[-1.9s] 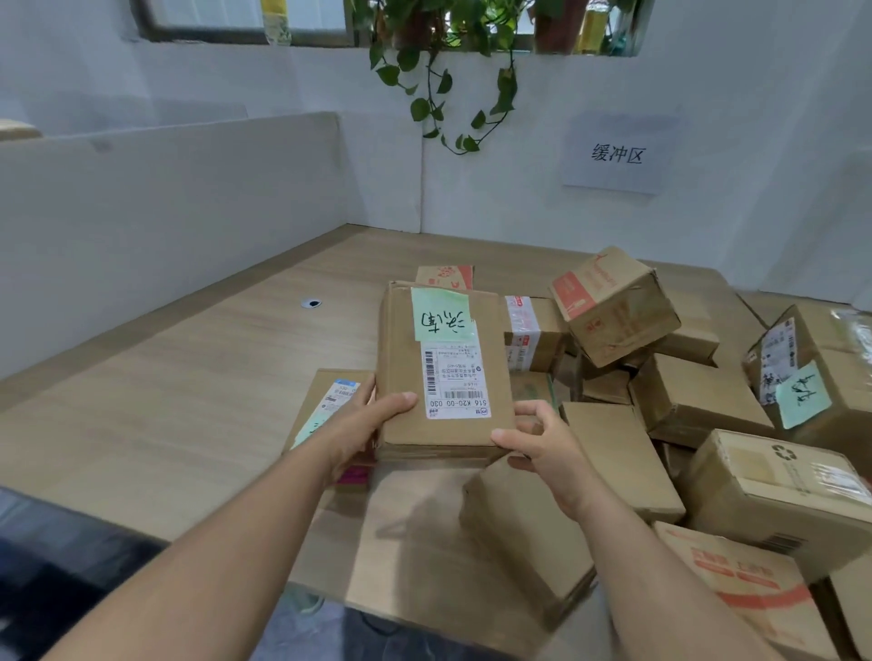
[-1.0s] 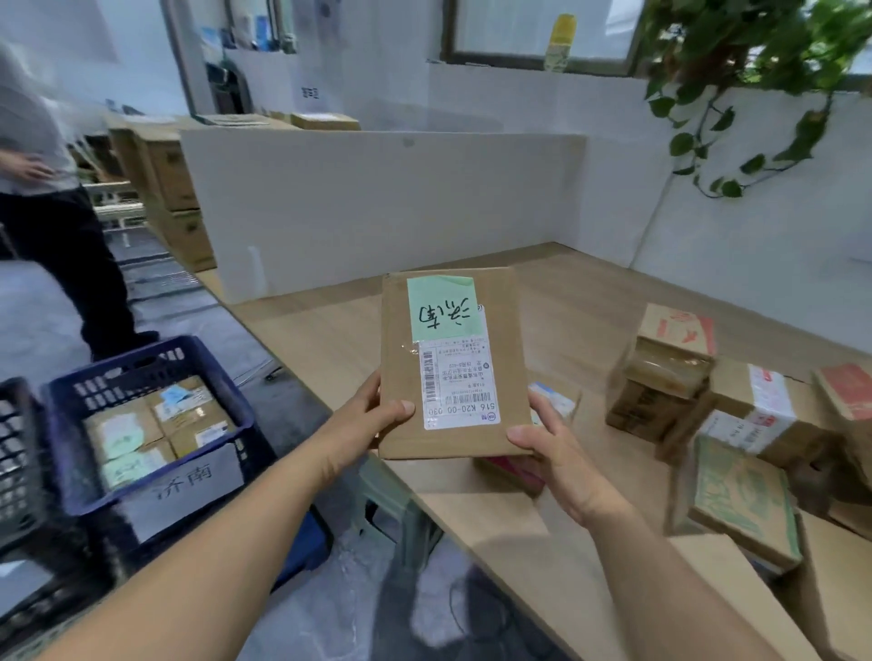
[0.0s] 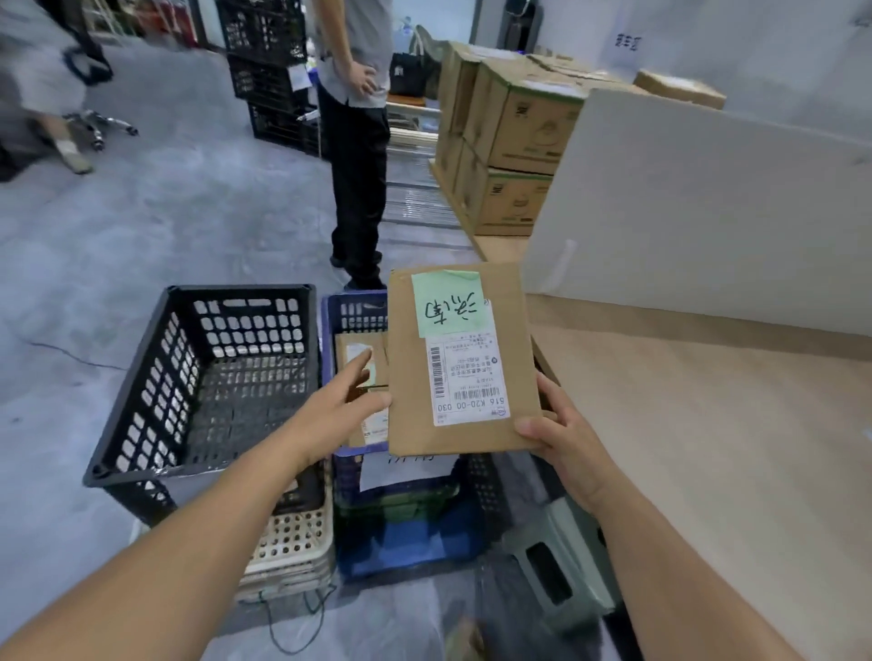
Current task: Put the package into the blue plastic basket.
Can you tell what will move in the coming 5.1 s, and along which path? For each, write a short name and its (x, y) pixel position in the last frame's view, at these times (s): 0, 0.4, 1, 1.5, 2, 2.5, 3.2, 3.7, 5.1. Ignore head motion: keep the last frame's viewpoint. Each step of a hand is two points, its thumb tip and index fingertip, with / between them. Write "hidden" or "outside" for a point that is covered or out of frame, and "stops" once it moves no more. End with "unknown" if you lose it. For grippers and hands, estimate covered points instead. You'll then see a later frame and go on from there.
brown cardboard package with green note: (462, 358) (435, 326) (399, 337) (367, 346) stops
left hand: (399, 391)/(374, 342) (386, 364)/(355, 316) (361, 343)/(342, 309) (334, 341)/(321, 313) (339, 337)/(326, 310) (396, 319)/(385, 299) (631, 392)/(625, 353) outside outside
right hand: (512, 429)/(519, 370) (481, 355)/(479, 325) (428, 342)/(430, 330) (382, 346)/(391, 340) (382, 344)/(392, 335) (444, 324)/(452, 320) (704, 424)/(724, 402) outside outside

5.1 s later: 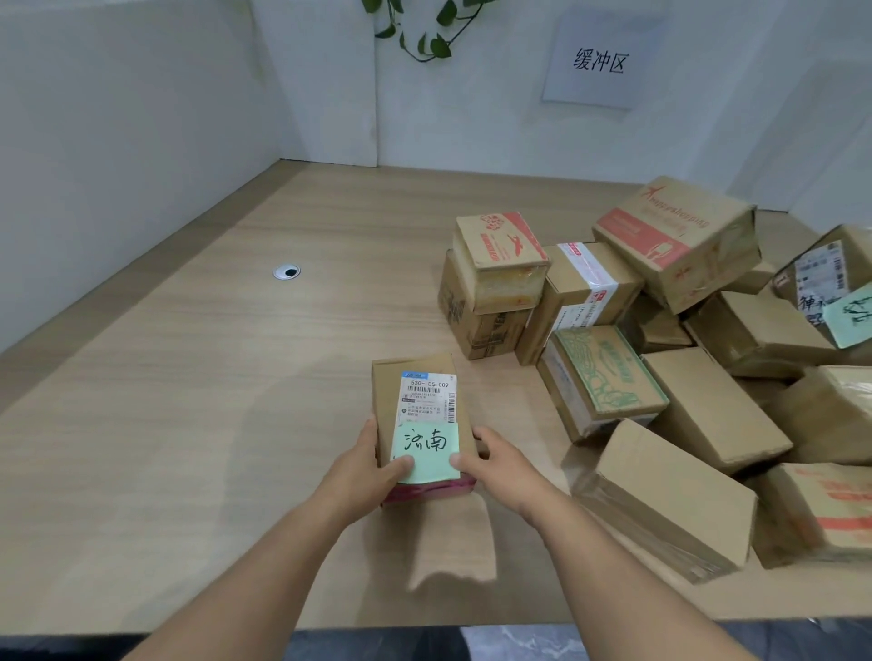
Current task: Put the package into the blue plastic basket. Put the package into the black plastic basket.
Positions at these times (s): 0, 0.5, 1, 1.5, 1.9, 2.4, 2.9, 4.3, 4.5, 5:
small package with magenta side and green note: (422, 425) (415, 418) (330, 499) outside outside outside outside outside outside outside
left hand: (409, 458)/(390, 413) (401, 485)/(375, 412) (327, 600)/(237, 509) outside outside unknown
right hand: (452, 461)/(456, 436) (454, 491)/(454, 406) (404, 583)/(388, 455) outside/(185, 568) outside outside outside outside outside outside

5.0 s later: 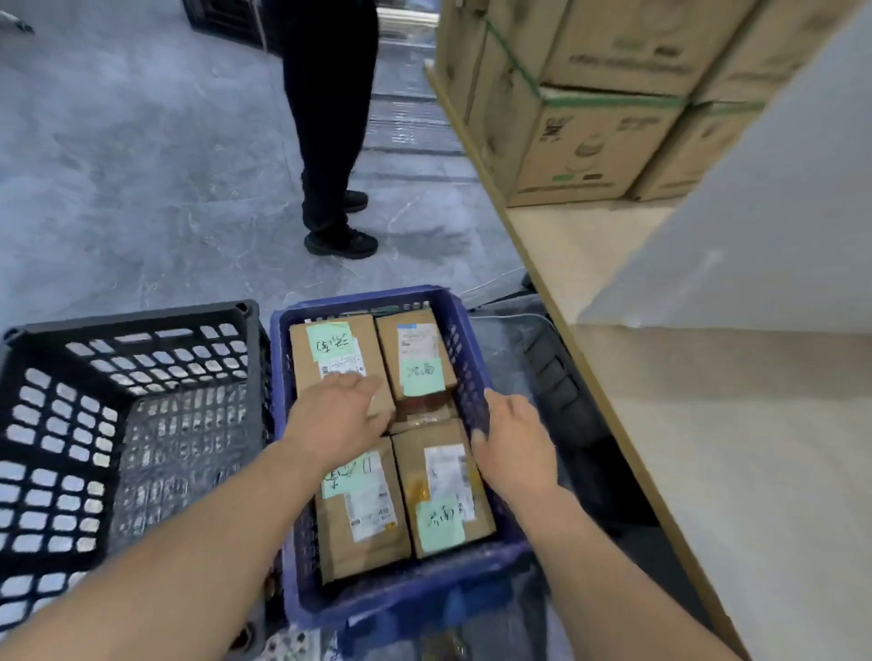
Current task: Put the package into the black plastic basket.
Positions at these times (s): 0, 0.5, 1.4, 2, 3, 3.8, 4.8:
left hand: (389, 404)/(382, 367) (611, 566)/(602, 466) unknown
right hand: (481, 427)/(490, 386) outside/(772, 592) unknown

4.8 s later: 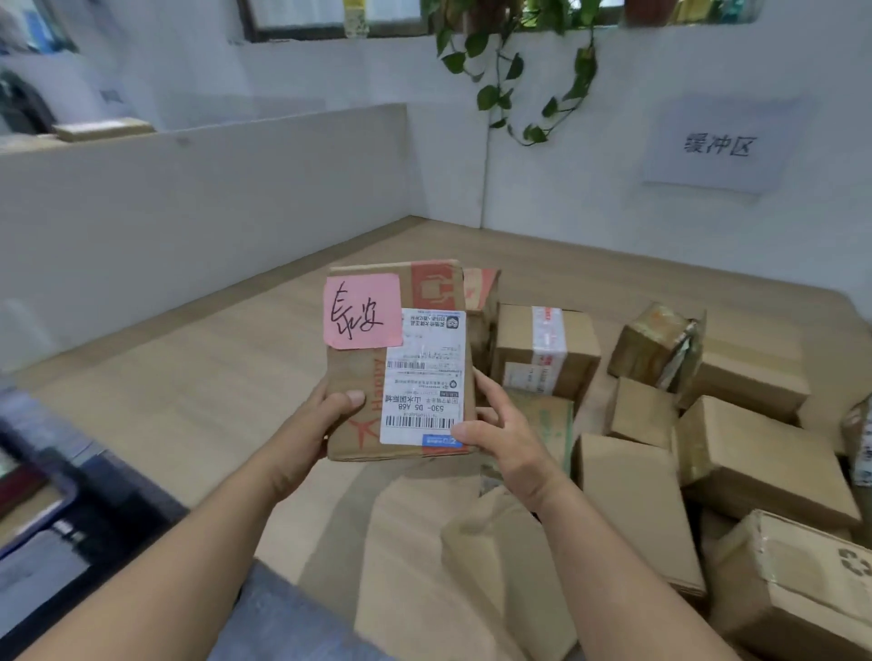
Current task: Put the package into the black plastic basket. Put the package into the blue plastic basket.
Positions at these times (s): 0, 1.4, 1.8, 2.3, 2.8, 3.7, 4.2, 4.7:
red-printed cardboard package with pink note: (399, 360) outside outside outside outside outside outside outside
left hand: (364, 400)/(375, 375) outside outside outside outside outside outside outside
right hand: (449, 436)/(459, 367) outside outside outside outside outside outside outside

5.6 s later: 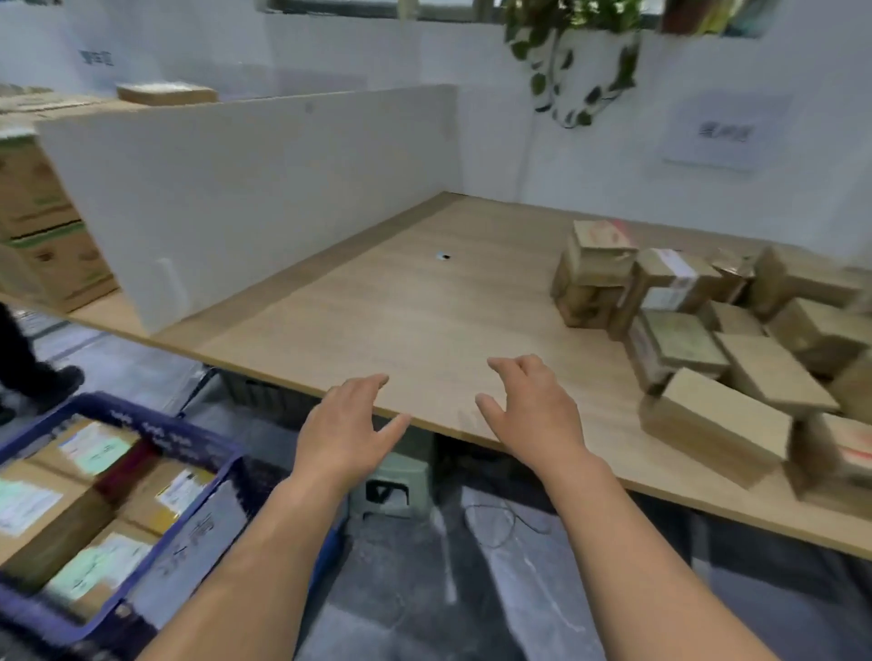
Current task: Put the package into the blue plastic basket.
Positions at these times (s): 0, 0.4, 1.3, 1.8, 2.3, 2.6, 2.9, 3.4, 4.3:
cardboard package with white tape and green note: (665, 289) (665, 289) (665, 289) (672, 272) (713, 234) (717, 215) (709, 199) (645, 200) (361, 311)
left hand: (410, 403)/(386, 361) (544, 353)/(528, 321) (657, 294)/(634, 273) (662, 282)/(658, 262) (697, 230)/(702, 212) (711, 224)/(685, 190) (689, 214)/(678, 198) (633, 227)/(614, 214) (322, 387)/(259, 347)
right hand: (481, 386)/(489, 349) (607, 349)/(619, 321) (702, 308)/(722, 294) (709, 292)/(715, 265) (752, 255)/(745, 238) (746, 251)/(745, 225) (753, 231)/(731, 220) (693, 239)/(672, 211) (435, 330)/(397, 311)

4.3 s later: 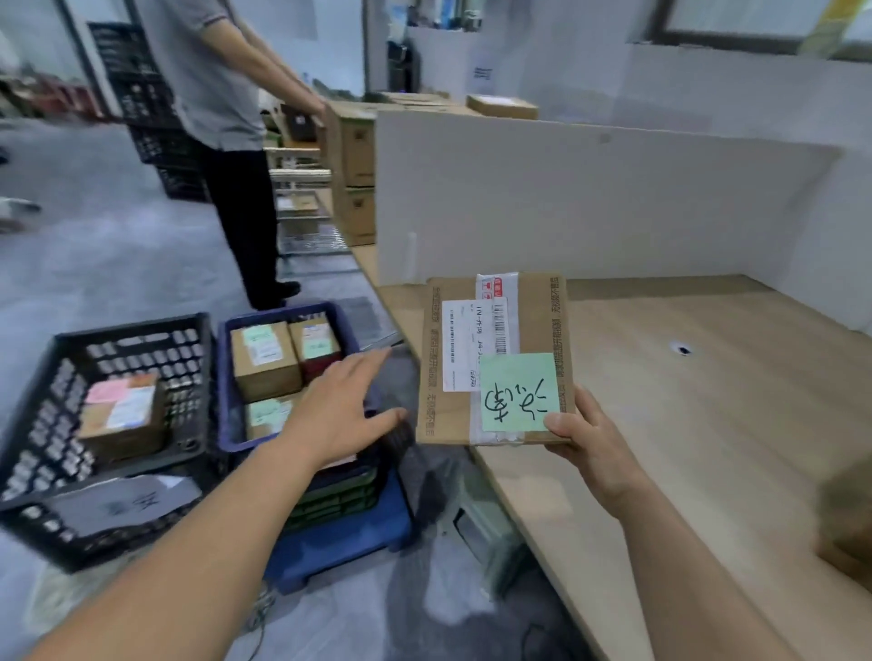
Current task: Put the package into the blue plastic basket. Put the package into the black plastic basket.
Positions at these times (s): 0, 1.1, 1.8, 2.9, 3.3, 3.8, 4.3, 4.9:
cardboard package with white tape and green note: (495, 360) (299, 325) (274, 375) (272, 396) (272, 396) (272, 396) hidden hidden
left hand: (408, 406)/(387, 339) (244, 358)/(227, 323) (222, 388)/(207, 363) (248, 337)/(245, 313) (339, 313)/(344, 286) (493, 467)/(512, 398) outside outside
right hand: (549, 430)/(538, 381) (328, 341)/(331, 331) (293, 378)/(305, 377) (300, 336)/(314, 324) (384, 324)/(408, 301) (559, 511)/(614, 473) outside unknown

